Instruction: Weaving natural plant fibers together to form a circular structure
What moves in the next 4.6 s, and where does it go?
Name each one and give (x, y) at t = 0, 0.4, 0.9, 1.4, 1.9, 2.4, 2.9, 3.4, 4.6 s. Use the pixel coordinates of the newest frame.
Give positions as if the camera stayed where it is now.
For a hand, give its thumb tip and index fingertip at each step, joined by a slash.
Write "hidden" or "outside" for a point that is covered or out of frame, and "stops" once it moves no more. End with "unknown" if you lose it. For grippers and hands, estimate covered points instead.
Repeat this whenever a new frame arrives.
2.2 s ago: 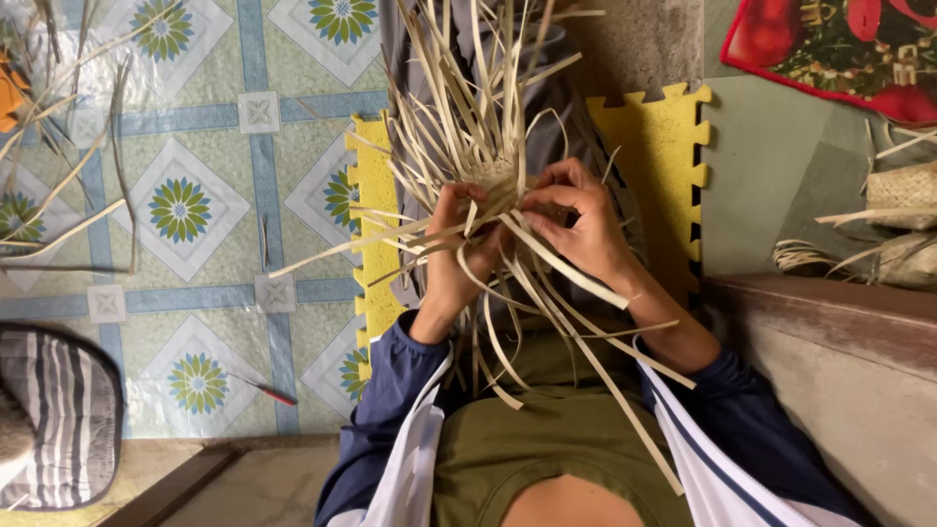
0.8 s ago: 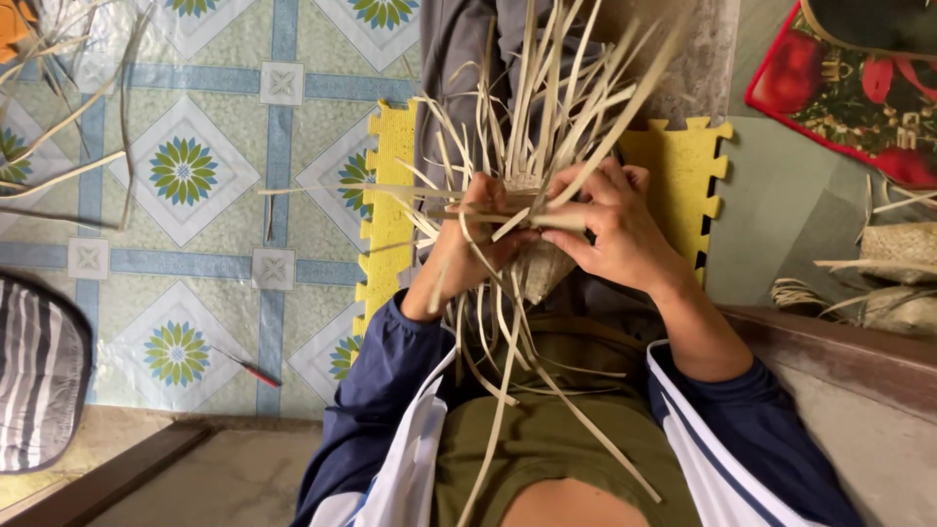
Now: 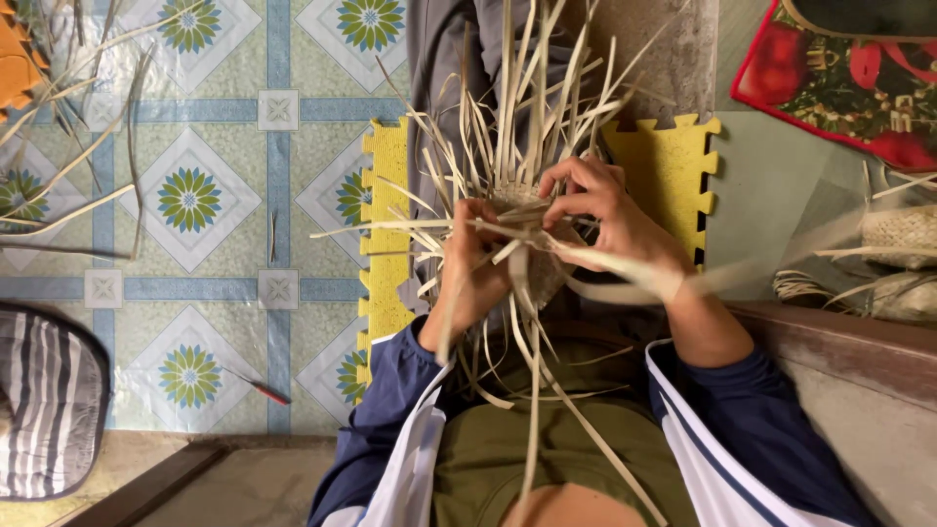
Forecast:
partly woven fiber basket with loose strips: (521, 234) (516, 221) (502, 213) (507, 205) (507, 205) (508, 210) (509, 211) (512, 214) (515, 219)
left hand: (535, 238)/(500, 208) (535, 244)/(526, 227) (509, 239)/(506, 231) (531, 237)/(523, 241) (530, 240)/(530, 241) (514, 232)/(512, 241) (511, 231)/(511, 243) (518, 247)/(512, 258) (529, 248)/(519, 253)
right hand: (543, 249)/(551, 233) (544, 235)/(542, 232) (520, 217)/(515, 207) (500, 180)/(505, 184) (503, 219)/(513, 212) (514, 240)/(523, 239) (517, 253)/(520, 250) (533, 241)/(535, 240) (539, 259)/(531, 256)

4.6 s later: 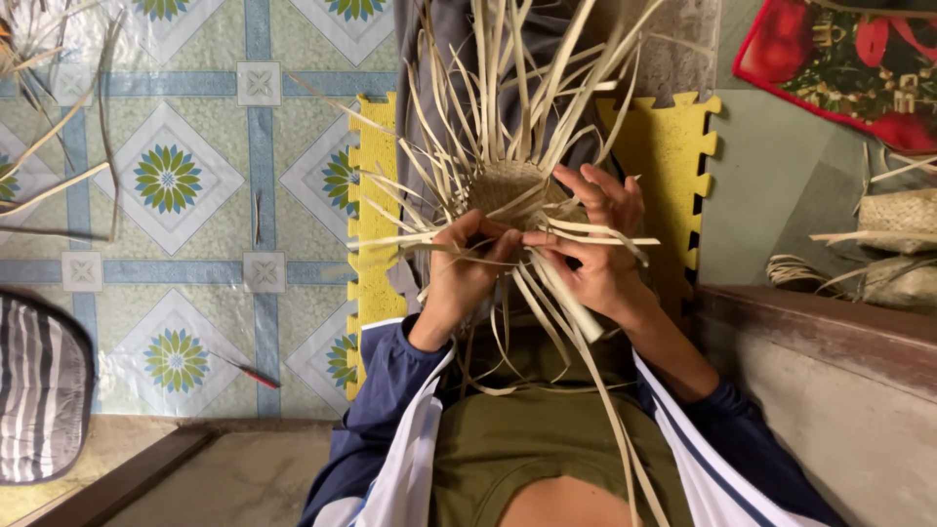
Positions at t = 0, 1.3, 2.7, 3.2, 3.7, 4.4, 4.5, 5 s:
partly woven fiber basket with loose strips: (508, 205) (509, 199) (509, 198) (510, 196) (546, 235) (484, 201) (491, 196) (489, 193)
left hand: (522, 235)/(512, 240) (533, 243)/(513, 223) (516, 222)/(483, 195) (522, 214)/(486, 187) (542, 250)/(519, 155) (501, 217)/(483, 146) (501, 215)/(483, 151) (498, 183)/(481, 99)
right hand: (532, 247)/(524, 244) (532, 218)/(535, 202) (540, 211)/(552, 198) (527, 231)/(530, 231) (572, 23)/outside (487, 259)/(484, 232) (495, 246)/(486, 233) (496, 321)/(475, 292)

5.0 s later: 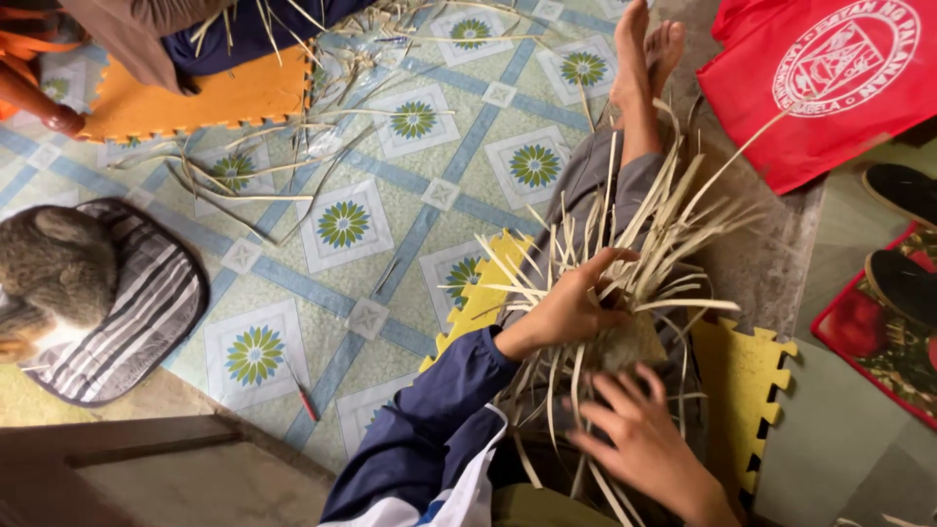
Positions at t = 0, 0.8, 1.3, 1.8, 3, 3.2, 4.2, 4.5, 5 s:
partly woven fiber basket with loose strips: (618, 325) (610, 354) (610, 356) (599, 347) (597, 350) (608, 351) stops
left hand: (627, 321)/(640, 261) (612, 362)/(623, 301) (608, 381)/(622, 328) (582, 362)/(581, 342) (557, 370)/(539, 391) (611, 369)/(607, 332) (625, 369)/(620, 366) (621, 369)/(610, 356) (601, 353)/(601, 346)
right hand: (572, 438)/(565, 403) (607, 369)/(616, 352) (603, 358)/(606, 358) (598, 358)/(597, 360) (579, 367)/(585, 363) (588, 381)/(594, 370) (632, 365)/(629, 357) (617, 360)/(626, 358) (603, 350)/(612, 348)

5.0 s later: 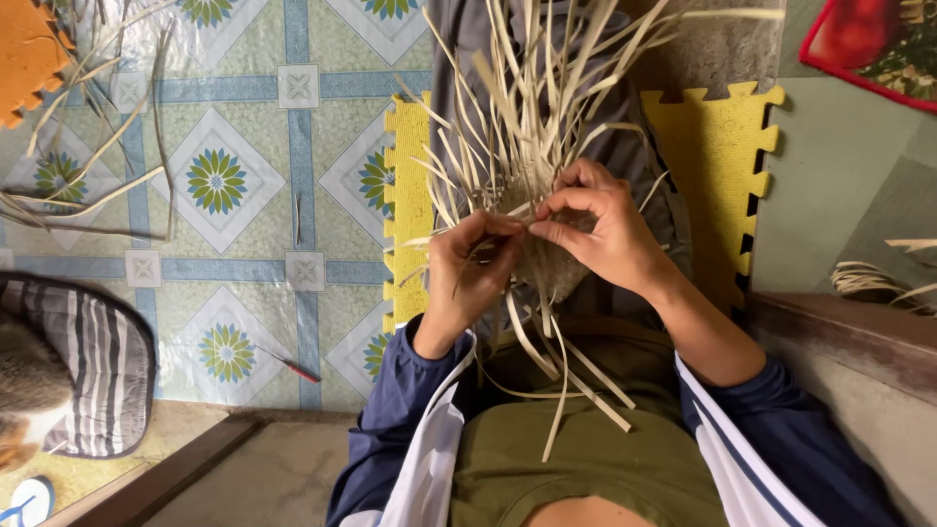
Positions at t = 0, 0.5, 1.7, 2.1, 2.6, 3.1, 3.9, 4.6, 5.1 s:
partly woven fiber basket with loose strips: (536, 222) (538, 224) (544, 223) (549, 224) (552, 218) (532, 222) (532, 205) (533, 210) (549, 209)
left hand: (525, 238)/(521, 230) (528, 241)/(517, 231) (547, 252)/(527, 215) (542, 245)/(518, 211) (529, 226)/(515, 201) (548, 257)/(533, 216) (513, 212)/(483, 185) (535, 219)/(517, 205) (541, 222)/(518, 186)
right hand: (532, 225)/(542, 218) (536, 240)/(540, 237) (549, 214)/(554, 222) (544, 223)/(564, 220) (558, 274)/(548, 235) (554, 228)/(546, 220) outside (556, 209)/(556, 196) (568, 222)/(571, 222)

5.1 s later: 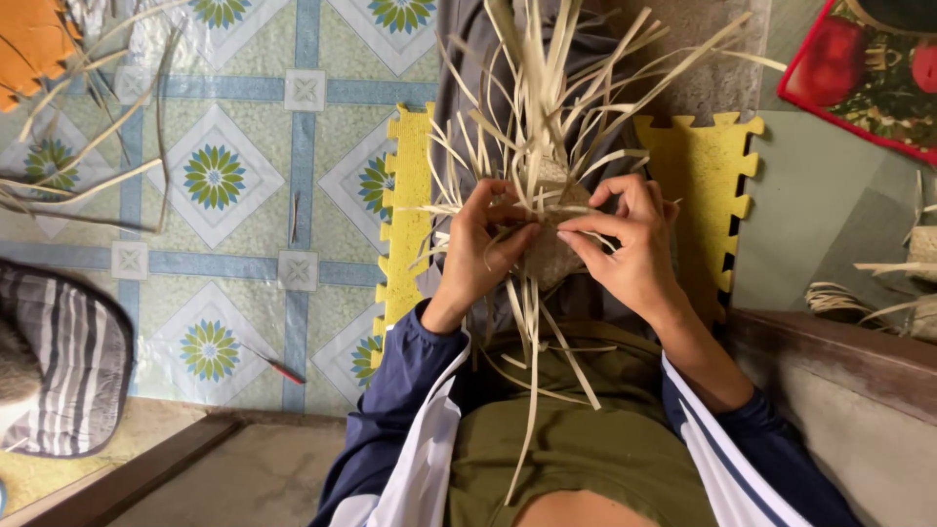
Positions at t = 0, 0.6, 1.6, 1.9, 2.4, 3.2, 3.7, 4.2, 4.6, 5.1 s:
partly woven fiber basket with loose strips: (548, 217) (556, 219) (547, 222) (568, 239) (550, 215) (542, 220) (560, 214) (542, 222) stops
left hand: (540, 228)/(519, 194) (552, 229)/(546, 217) (524, 234)/(521, 239) (544, 239)/(537, 240) (553, 247)/(543, 252) (544, 235)/(533, 243) (548, 238)/(547, 239) (532, 224)/(506, 210) (538, 241)/(514, 218) (547, 236)/(527, 213)
right hand: (564, 231)/(568, 230) (571, 235)/(575, 245) (544, 264)/(550, 253) (678, 255)/(589, 220) (556, 236)/(560, 221) (552, 253)/(545, 255) (574, 221)/(576, 220) (556, 196)/(564, 202) (544, 221)/(559, 222) (561, 257)/(559, 238)

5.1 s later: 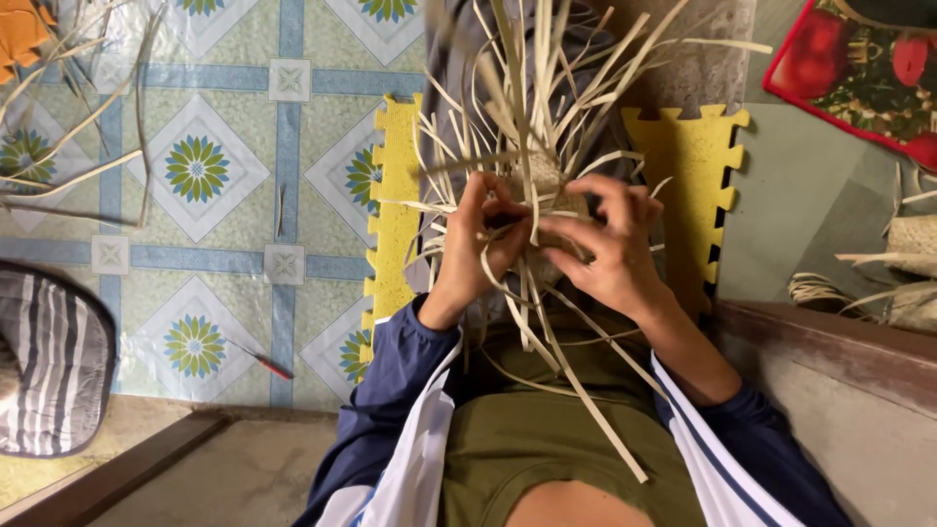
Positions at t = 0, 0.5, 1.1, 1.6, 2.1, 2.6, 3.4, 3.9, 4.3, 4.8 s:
left hand: (535, 225)/(515, 201) (553, 230)/(530, 200) (546, 233)/(546, 220) (565, 237)/(565, 231) (561, 239)/(562, 238) (548, 230)/(555, 217) (536, 229)/(528, 228) (535, 223)/(523, 228) (544, 217)/(526, 210) (543, 213)/(514, 195)
right hand: (549, 246)/(547, 226) (544, 203)/(555, 209) (583, 199)/(598, 199) (583, 218)/(574, 207) (570, 231)/(562, 212) (580, 242)/(596, 220) (541, 218)/(541, 204) (540, 231)/(544, 232) (564, 242)/(552, 227) (555, 264)/(553, 221)

